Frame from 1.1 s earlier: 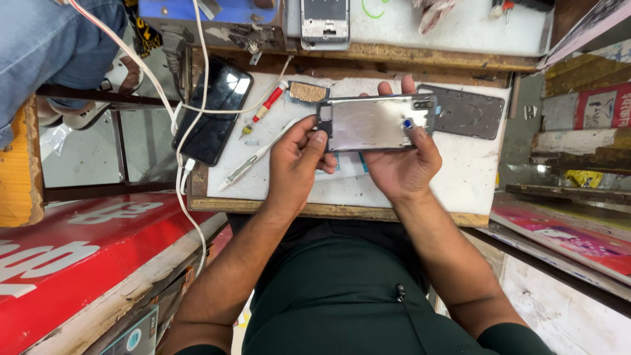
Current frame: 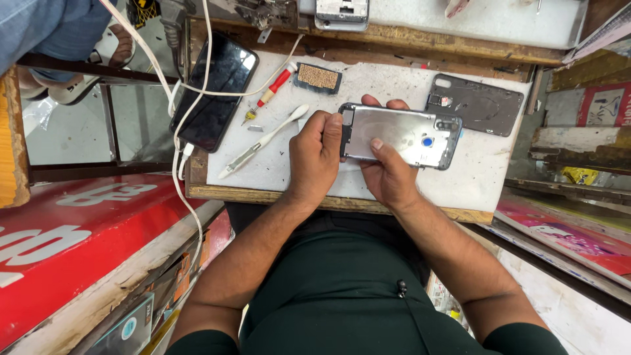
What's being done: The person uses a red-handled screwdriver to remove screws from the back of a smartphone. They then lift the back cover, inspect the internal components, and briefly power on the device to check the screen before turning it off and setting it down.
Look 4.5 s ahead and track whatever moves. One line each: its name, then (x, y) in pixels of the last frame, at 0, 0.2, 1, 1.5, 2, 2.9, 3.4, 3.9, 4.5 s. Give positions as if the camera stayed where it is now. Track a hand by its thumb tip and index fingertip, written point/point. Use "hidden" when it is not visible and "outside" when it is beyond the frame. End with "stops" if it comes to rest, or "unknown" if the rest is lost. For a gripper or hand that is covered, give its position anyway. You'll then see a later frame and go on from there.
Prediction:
opened smartphone with exposed silver back plate: (399, 136) (402, 135) (400, 140) (400, 139) (399, 140) (397, 138) (396, 137) (390, 138) (388, 143)
left hand: (341, 120)/(343, 130) (343, 135)/(347, 129) (339, 128)/(340, 136) (340, 123)/(335, 138) (338, 113)/(335, 133) (335, 134)/(340, 111) (332, 124)/(340, 114) (326, 105)/(332, 117) (327, 117)/(321, 117)
right hand: (375, 143)/(391, 103) (381, 143)/(395, 103) (375, 150)/(389, 111) (376, 149)/(390, 109) (374, 149)/(387, 110) (376, 150)/(387, 107) (376, 149)/(387, 107) (370, 150)/(380, 107) (363, 155)/(373, 113)

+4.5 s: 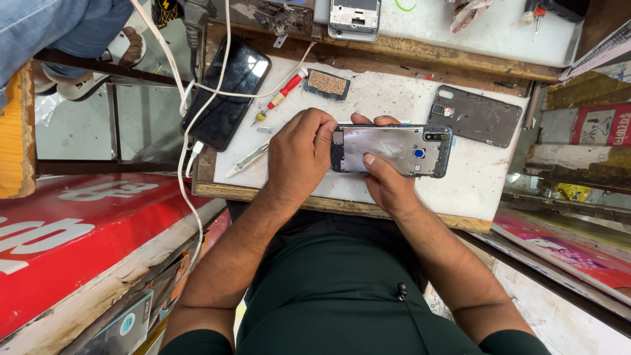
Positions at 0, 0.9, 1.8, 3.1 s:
left hand: (334, 123)/(328, 123) (336, 138)/(343, 127) (335, 143)/(340, 144) (317, 143)/(331, 122)
right hand: (367, 161)/(378, 121) (367, 165)/(373, 126) (367, 172)/(369, 134) (371, 163)/(376, 124)

